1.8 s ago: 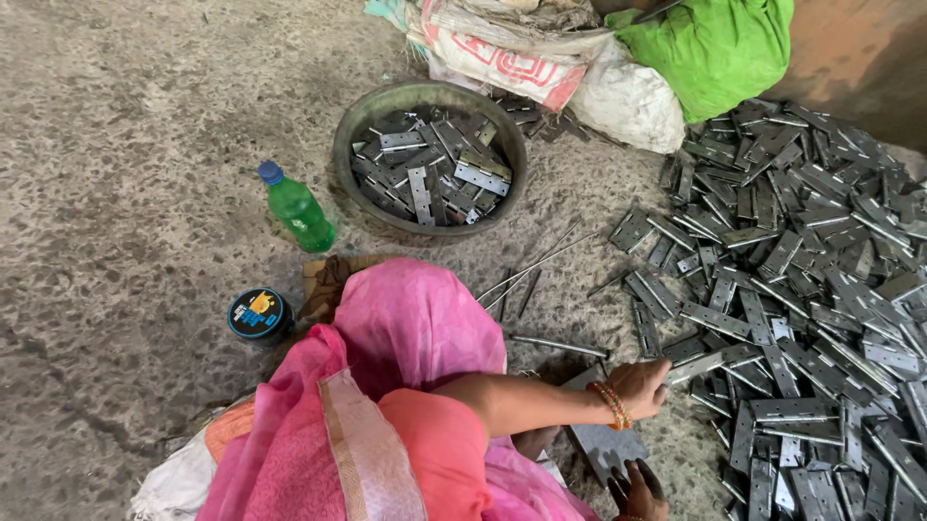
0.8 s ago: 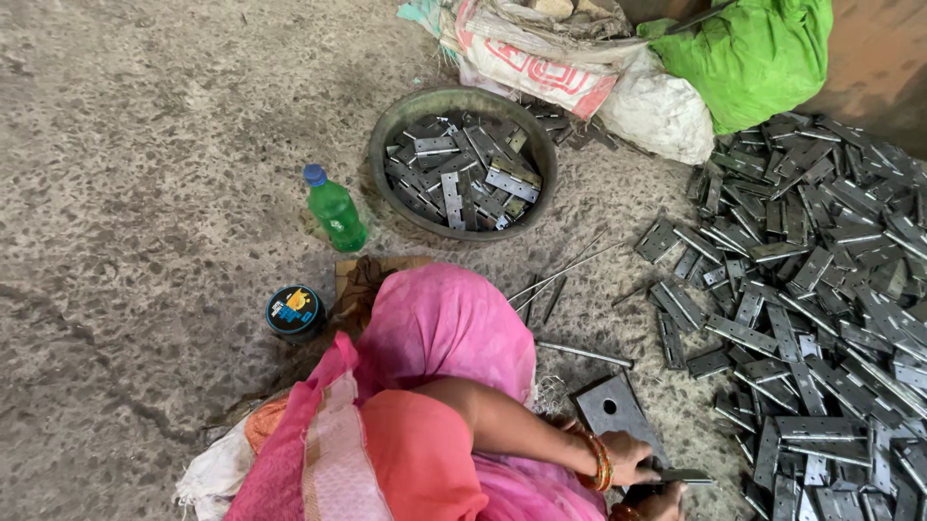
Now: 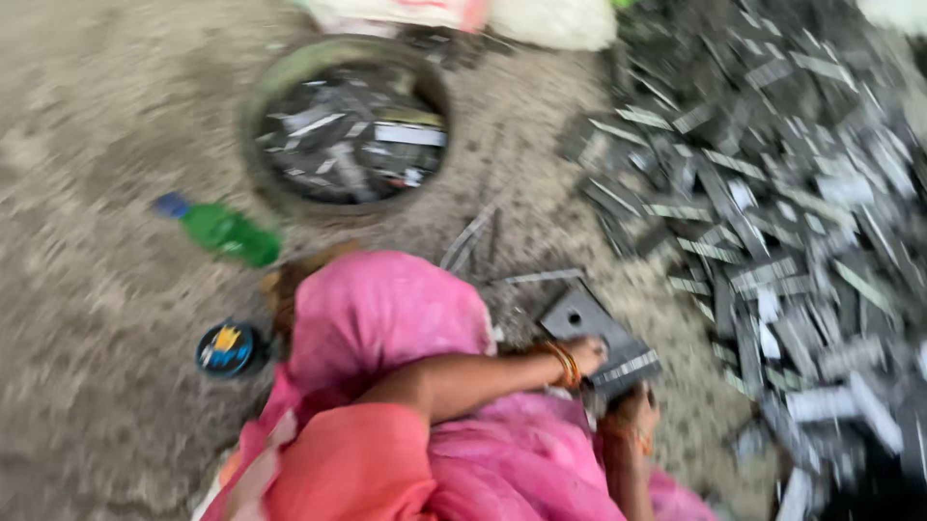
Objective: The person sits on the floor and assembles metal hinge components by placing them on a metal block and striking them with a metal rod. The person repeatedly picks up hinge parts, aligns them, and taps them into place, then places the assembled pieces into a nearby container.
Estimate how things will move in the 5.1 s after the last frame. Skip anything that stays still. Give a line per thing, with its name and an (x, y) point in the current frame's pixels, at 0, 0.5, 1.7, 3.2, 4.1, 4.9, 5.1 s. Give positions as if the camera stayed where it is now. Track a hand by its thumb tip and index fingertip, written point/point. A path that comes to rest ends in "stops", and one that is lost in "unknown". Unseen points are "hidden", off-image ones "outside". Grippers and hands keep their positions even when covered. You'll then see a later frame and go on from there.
dark steel hinge: (626, 372) (616, 365) (606, 335) (583, 315) (336, 134) stops
left hand: (619, 353)/(612, 357) (591, 363)/(590, 349) (573, 327)/(611, 319) (585, 282)/(597, 269) (579, 289)/(578, 290) (603, 241)/(614, 235) (596, 238)/(598, 233)
right hand: (646, 367)/(639, 362) (639, 360)/(628, 352) (631, 378)/(644, 370) (652, 377)/(663, 368) (688, 400)/(697, 385) (646, 386)/(653, 376) (641, 385)/(646, 374)

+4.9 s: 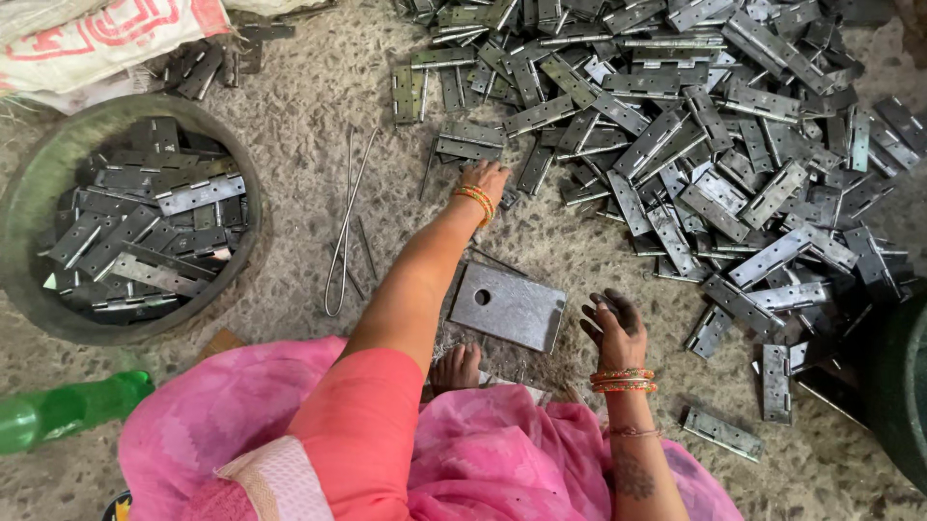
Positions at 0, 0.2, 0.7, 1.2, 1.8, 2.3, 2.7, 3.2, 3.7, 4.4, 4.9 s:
metal striking rod with bolt head: (437, 261) (437, 261) (437, 261) (437, 261) (437, 261) (437, 261) (437, 261) (437, 261) (443, 258) (445, 252) (649, 255)
dark steel hinge: (503, 198) (503, 198) (490, 205) (518, 263) (551, 325) (560, 328) (552, 335) (588, 327) (577, 320) stops
left hand: (501, 178)/(511, 166) (493, 179)/(495, 171) (470, 201)/(469, 196) (506, 276)/(501, 250) (541, 322)/(539, 291) (541, 315)/(537, 300) (543, 312)/(534, 305) (426, 272)/(410, 252) (419, 278)/(408, 257) (424, 272)/(417, 259) (585, 275)/(590, 254)
right hand: (603, 306)/(607, 290) (597, 307)/(600, 292) (580, 295)/(586, 281) (558, 287)/(565, 273) (549, 294)/(556, 283) (557, 308)/(563, 281) (560, 302)/(561, 288) (572, 310)/(601, 304) (552, 309)/(586, 301) (556, 307)/(575, 294) (549, 306)/(564, 301)

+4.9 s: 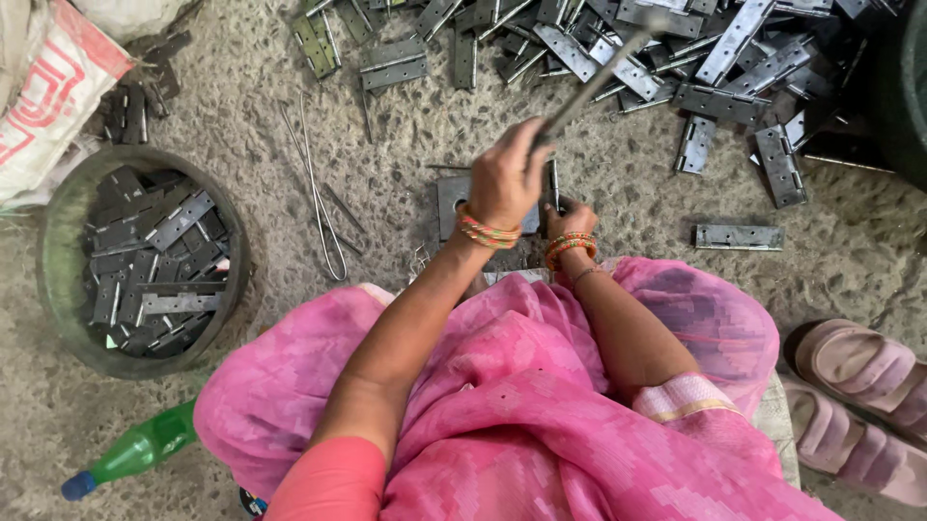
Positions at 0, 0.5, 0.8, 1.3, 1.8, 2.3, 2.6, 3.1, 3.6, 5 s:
metal striking rod with bolt head: (587, 90) (497, 156) (497, 185) (475, 192) (474, 191) (449, 141) (475, 194) (487, 177) (500, 182) (370, 208)
dark steel hinge: (550, 188) (528, 200) (531, 198) (531, 194) (553, 178) (492, 204) (502, 203) (518, 195) (549, 173) (366, 139)
left hand: (546, 142)/(541, 119) (476, 173)/(470, 174) (484, 194)/(475, 191) (470, 205)/(462, 198) (470, 204)/(463, 195) (439, 184)/(431, 177) (466, 217)/(457, 213) (488, 190)/(480, 198) (498, 203)/(494, 200) (374, 121)/(389, 123)
right hand: (542, 193)/(555, 183) (520, 214)/(528, 210) (526, 196)/(547, 177) (508, 230)/(546, 186) (548, 179)/(558, 152) (509, 227)/(505, 177) (515, 210)/(525, 185) (534, 198)/(556, 174) (554, 186)/(587, 157) (558, 159)/(554, 156)

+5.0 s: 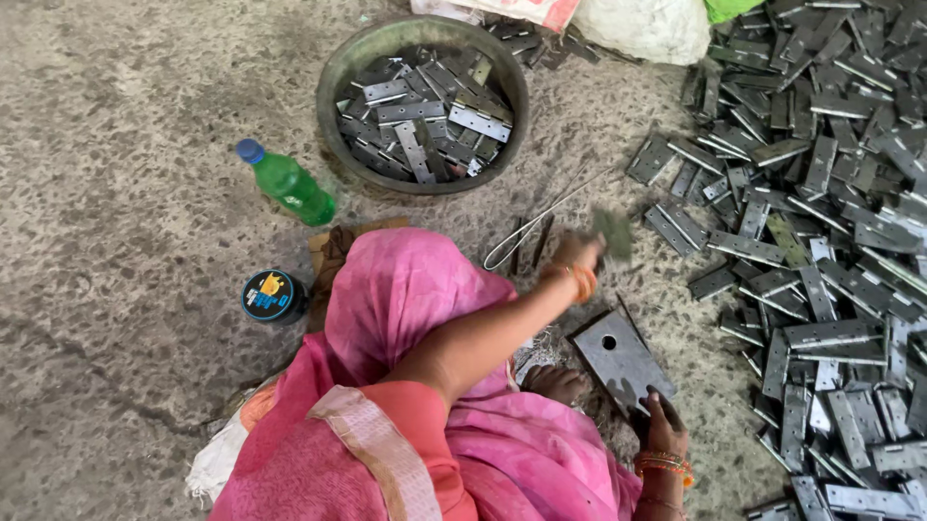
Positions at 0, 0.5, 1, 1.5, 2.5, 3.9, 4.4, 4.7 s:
metal striking rod with bolt head: (542, 243) (542, 243) (542, 243) (542, 243) (542, 243) (565, 265) (566, 265) (586, 257)
dark steel hinge: (611, 234) (477, 120) stops
dark steel hinge: (681, 224) (681, 224) (681, 224) (686, 234) (590, 162) (680, 395) (675, 401) (672, 401)
left hand: (611, 226)/(609, 236) (589, 253)/(582, 260) (625, 253)/(627, 249) (658, 223)/(674, 210) (563, 183)/(551, 180) (538, 300)/(532, 287) (535, 281)/(529, 270) (569, 256)/(559, 271)
right hand: (655, 390)/(651, 383) (680, 432)/(677, 419) (664, 426)/(662, 415) (638, 419)/(637, 408) (634, 407)/(631, 396) (655, 379)/(660, 384) (651, 385)/(664, 383) (650, 383)/(666, 378)

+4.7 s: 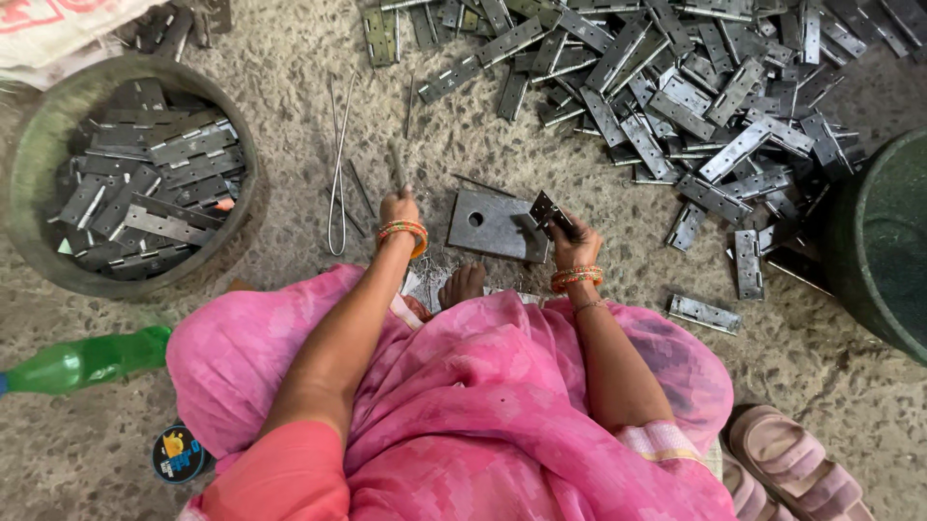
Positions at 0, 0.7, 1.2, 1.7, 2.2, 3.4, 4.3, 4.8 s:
metal striking rod with bolt head: (400, 171) (541, 211) (549, 230) (420, 188) (446, 209) stops
dark steel hinge: (553, 217) (550, 224) (544, 212) (549, 225) (536, 222) (112, 143) stops
grey steel hinge: (449, 80) (449, 80) (449, 80) (449, 80) (449, 80) (449, 80) (431, 111) (473, 55)
left hand: (408, 174)/(415, 190) (515, 230)/(508, 228) (527, 244)/(524, 232) (426, 201)/(425, 208) (534, 207)/(527, 215) (456, 140)/(449, 136) (435, 114)/(420, 118) (465, 102)/(447, 81)
right hand: (546, 211)/(553, 196) (546, 215)/(551, 200) (548, 211)/(550, 206) (563, 206)/(562, 204) (562, 203)/(561, 209) (569, 223)/(567, 213) (538, 227)/(538, 217) (546, 211)/(546, 202)

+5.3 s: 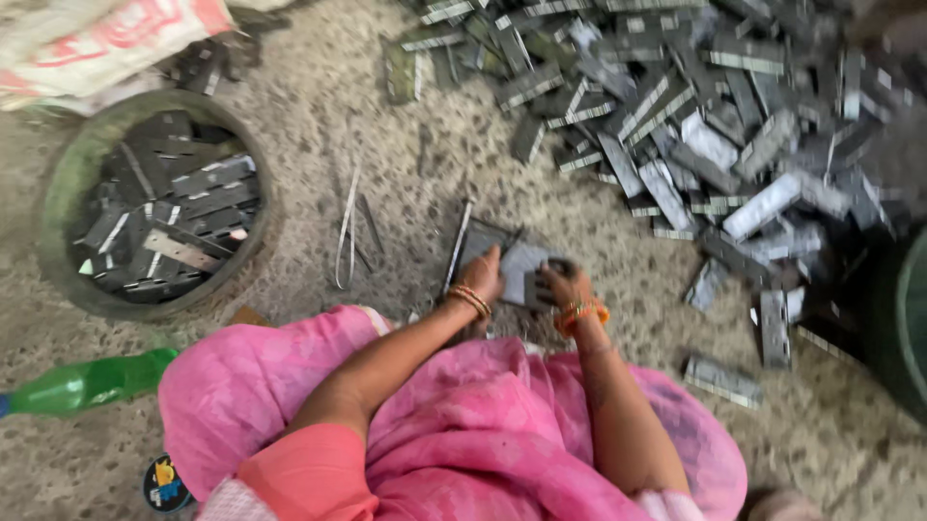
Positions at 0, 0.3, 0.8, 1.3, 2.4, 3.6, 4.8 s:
metal striking rod with bolt head: (458, 246) (458, 246) (458, 246) (458, 246) (463, 235) (534, 250) (420, 225)
grey steel hinge: (505, 253) (553, 262) (554, 268) (532, 277) (556, 263) (547, 267) (607, 274)
left hand: (501, 272)/(496, 250) (550, 276)/(540, 258) (552, 253)/(559, 253) (531, 228)/(526, 213) (453, 271)/(449, 251) (504, 276)/(505, 258) (424, 241)/(417, 245)
right hand: (540, 259)/(543, 255) (549, 240)/(541, 253) (572, 257)/(565, 253) (625, 249)/(559, 258) (554, 250)/(563, 234) (541, 253)/(545, 233) (607, 246)/(617, 243)

